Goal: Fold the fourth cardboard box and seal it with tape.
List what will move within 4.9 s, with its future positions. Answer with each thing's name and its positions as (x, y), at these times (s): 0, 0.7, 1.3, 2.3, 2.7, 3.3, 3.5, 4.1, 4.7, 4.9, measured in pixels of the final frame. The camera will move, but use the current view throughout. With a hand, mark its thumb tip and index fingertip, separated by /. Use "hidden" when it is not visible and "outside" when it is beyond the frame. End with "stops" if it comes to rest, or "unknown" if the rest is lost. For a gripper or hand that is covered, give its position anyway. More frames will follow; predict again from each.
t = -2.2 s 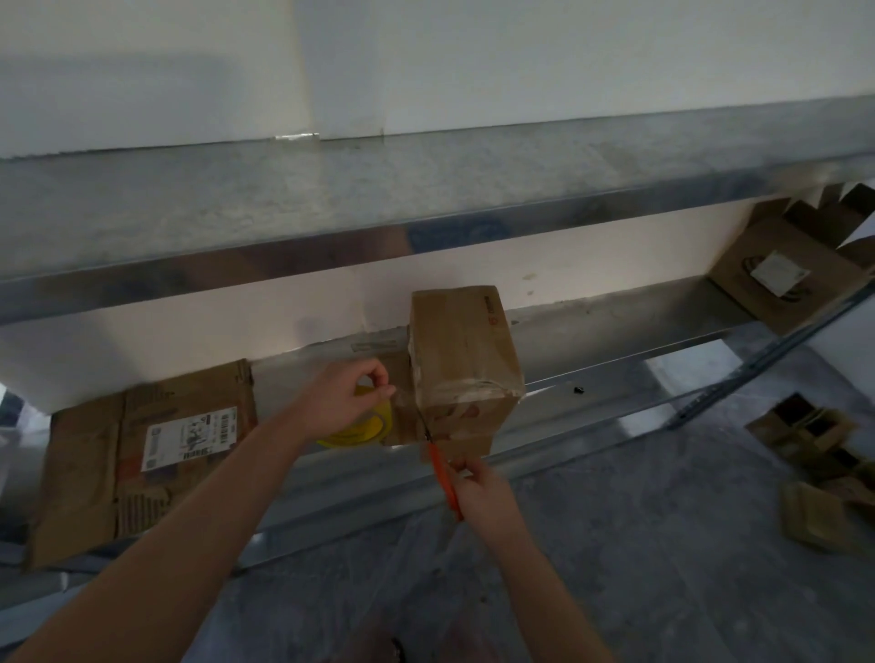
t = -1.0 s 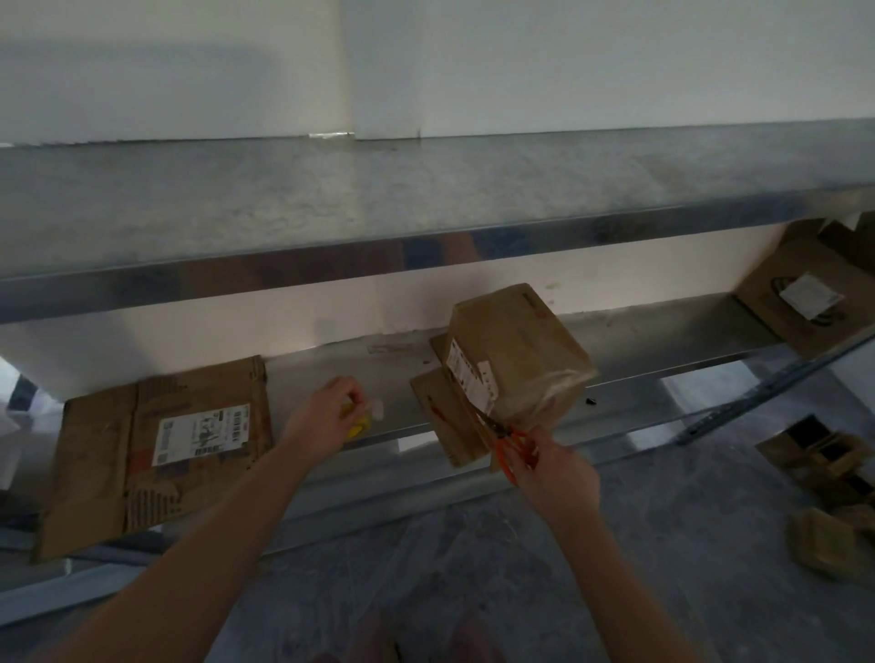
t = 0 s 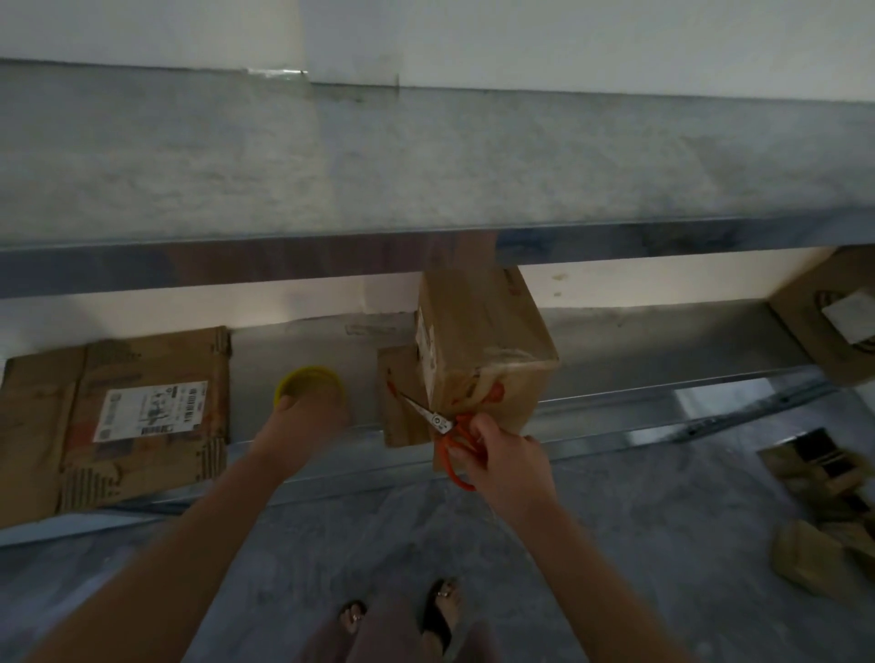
brown cardboard box with red print: (483, 351) (478, 378) (503, 398) (520, 378) (508, 383) (515, 383) (520, 384) (528, 392) stops
red-handled scissors: (448, 432) (446, 482) (623, 468) (564, 387) stops
left hand: (318, 443)/(333, 431) (329, 434)/(334, 398) (459, 437)/(436, 374) (446, 398)/(449, 398) (432, 403)/(429, 401) (462, 409)/(451, 374) (466, 410)/(453, 380) (448, 427)/(462, 380) (476, 399)/(447, 353) (485, 409)/(444, 345)
right hand: (452, 444)/(476, 440) (445, 477)/(460, 466) (633, 484)/(641, 467) (555, 393)/(550, 379) (552, 389)/(544, 368) (532, 407)/(540, 368) (530, 413)/(540, 369) (547, 419)/(535, 378) (553, 372)/(545, 359) (547, 378)/(534, 387)

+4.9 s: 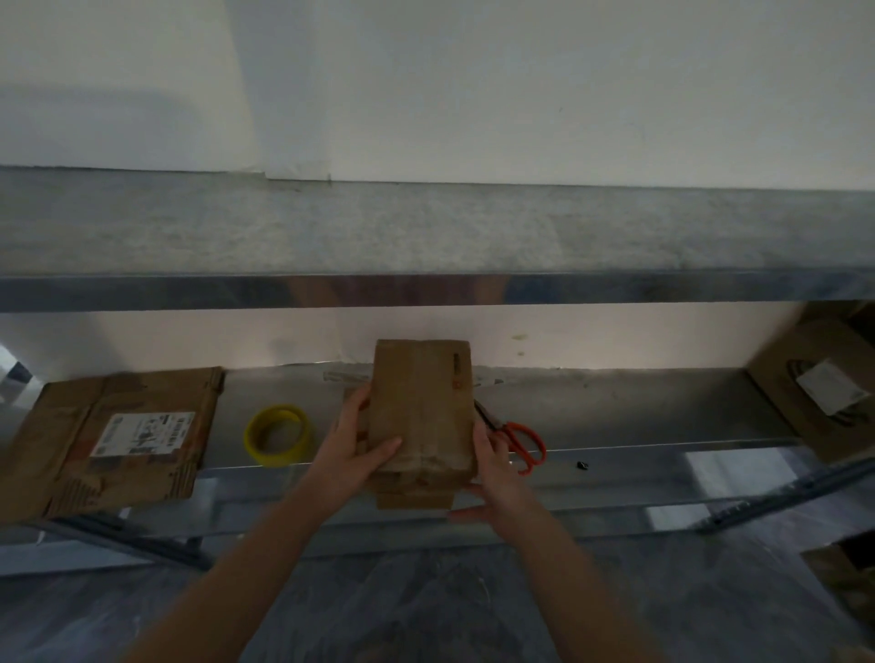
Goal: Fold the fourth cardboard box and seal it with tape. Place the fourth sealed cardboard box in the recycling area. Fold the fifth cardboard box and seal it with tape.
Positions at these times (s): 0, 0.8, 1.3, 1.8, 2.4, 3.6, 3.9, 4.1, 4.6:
brown cardboard box with red print: (422, 418) (429, 431) (596, 457) (791, 458) (753, 394) (747, 383) stops
left hand: (405, 440)/(378, 382) (355, 498)/(331, 443) (432, 505)/(436, 444) (711, 539)/(710, 476) (848, 454)/(775, 398) (477, 506)/(457, 453) (194, 531)/(171, 477) (67, 517)/(49, 465) (44, 454)/(28, 440)
right hand: (472, 418)/(470, 431) (415, 471)/(461, 457) (547, 560)/(713, 506) (806, 575)/outside (847, 450)/outside (531, 498)/(533, 455) (280, 509)/(285, 455) (163, 479)/(176, 431) (150, 445)/(188, 404)

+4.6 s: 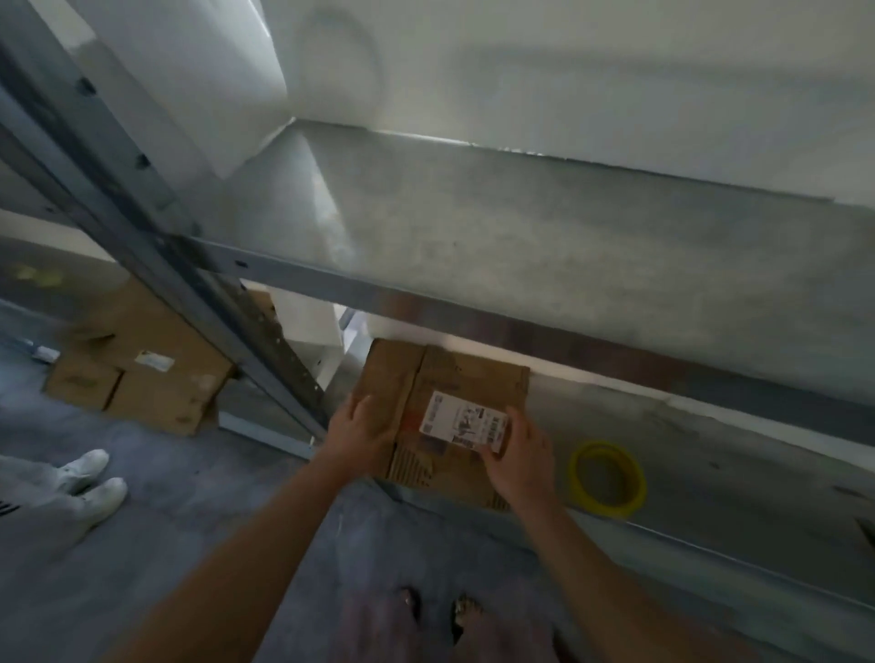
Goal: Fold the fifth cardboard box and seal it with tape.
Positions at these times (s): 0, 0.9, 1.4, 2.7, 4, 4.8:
cardboard box with white shipping label: (435, 421) (660, 477) outside (821, 540) outside outside
left hand: (402, 425)/(380, 399) (610, 488)/(552, 395) (852, 594)/(795, 467) (807, 566)/(798, 492) (759, 534)/(741, 460) (547, 501)/(567, 489)
right hand: (478, 442)/(509, 406) (746, 540)/(833, 483) outside outside outside (604, 527)/(627, 530)

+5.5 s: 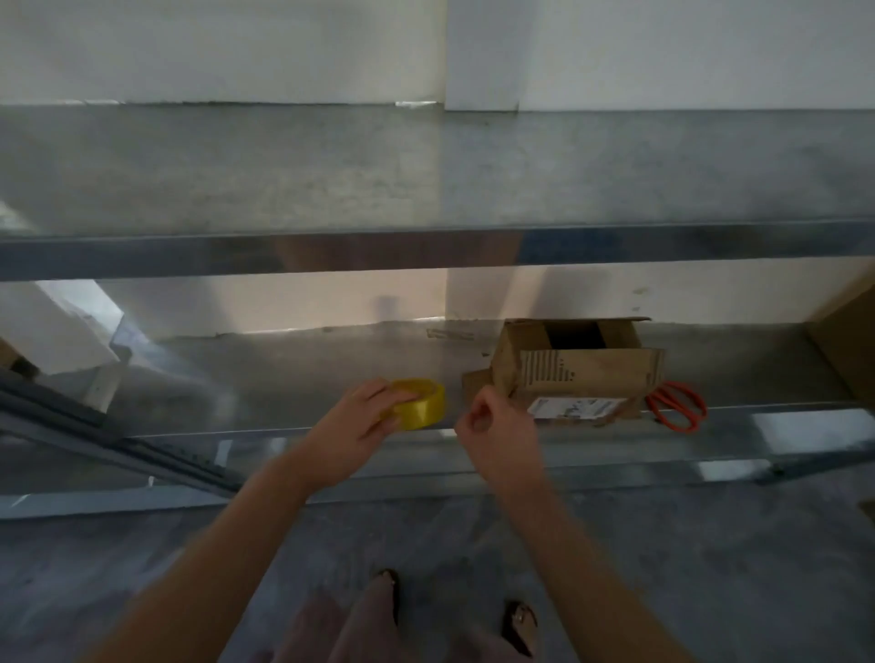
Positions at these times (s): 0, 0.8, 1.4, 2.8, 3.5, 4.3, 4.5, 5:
cardboard box with white shipping label: (574, 372) (569, 382) (559, 374) (551, 374) stops
yellow tape roll: (414, 403) (566, 362) (557, 339) (564, 336) (562, 336) (562, 332) (530, 330) (491, 335)
left hand: (401, 412)/(419, 390) (605, 360)/(592, 321) (596, 349)/(589, 314) (598, 336)/(603, 308) (593, 345)/(601, 316) (593, 337)/(580, 304) (572, 331)/(561, 291) (526, 332)/(511, 307)
right hand: (460, 423)/(473, 424) (616, 360)/(626, 303) (606, 354)/(600, 335) (627, 364)/(639, 350) (609, 384)/(617, 337) (609, 380)/(612, 310) (607, 379)/(608, 311) (608, 381)/(600, 316)

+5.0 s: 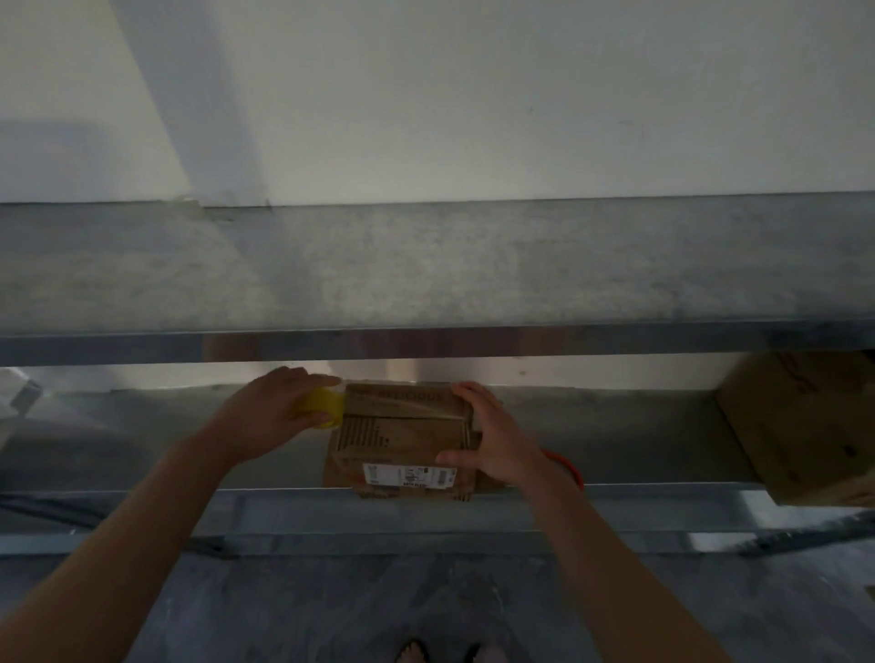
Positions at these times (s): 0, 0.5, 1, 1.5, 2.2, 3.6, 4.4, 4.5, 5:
yellow tape roll: (316, 407) (311, 433) (303, 407) (318, 430) (291, 434) (272, 425) stops
red-handled scissors: (561, 468) (561, 468) (561, 468) (561, 468) (561, 468) (524, 498) (305, 521) (304, 513) (312, 496)
left hand: (330, 408)/(335, 379) (328, 439)/(320, 418) (322, 419)/(317, 393) (328, 444)/(331, 414) (306, 438)/(306, 414) (292, 428)/(292, 402) (285, 430)/(296, 407) stops
right hand: (431, 459)/(451, 386) (431, 456)/(450, 387) (425, 455)/(446, 385) (429, 455)/(446, 385) (427, 453)/(455, 376) (514, 535)/(538, 509) (280, 505)/(302, 520) (271, 502)/(308, 498) (305, 494)/(300, 496)

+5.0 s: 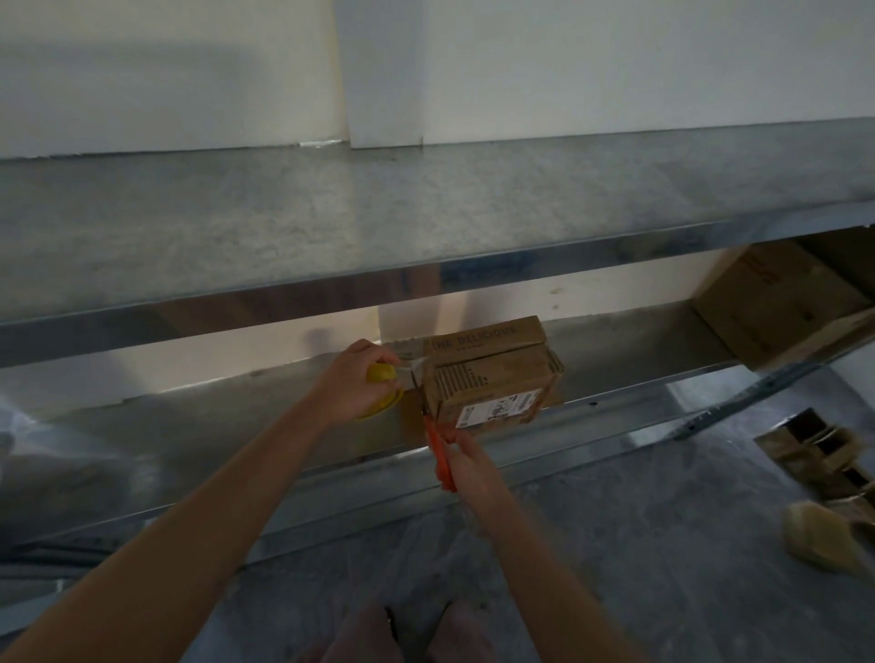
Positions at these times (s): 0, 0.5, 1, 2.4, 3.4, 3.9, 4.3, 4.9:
yellow tape roll: (376, 387) (375, 387) (376, 385) (380, 389) (354, 387) (345, 386) (341, 424) (249, 441)
red-handled scissors: (435, 440) (438, 432) (477, 464) (577, 368) stops
left hand: (400, 383)/(399, 364) (402, 378)/(403, 366) (397, 380)/(399, 365) (402, 379)/(399, 362) (371, 385)/(371, 369) (365, 391)/(361, 368) (372, 423)/(364, 405) (276, 450)/(261, 418)
right hand: (436, 437)/(429, 440) (436, 430)/(429, 431) (469, 469)/(488, 453) (574, 360)/(577, 339) (427, 368)/(433, 339) (414, 378)/(421, 346) (368, 410)/(369, 405) (283, 448)/(284, 450)

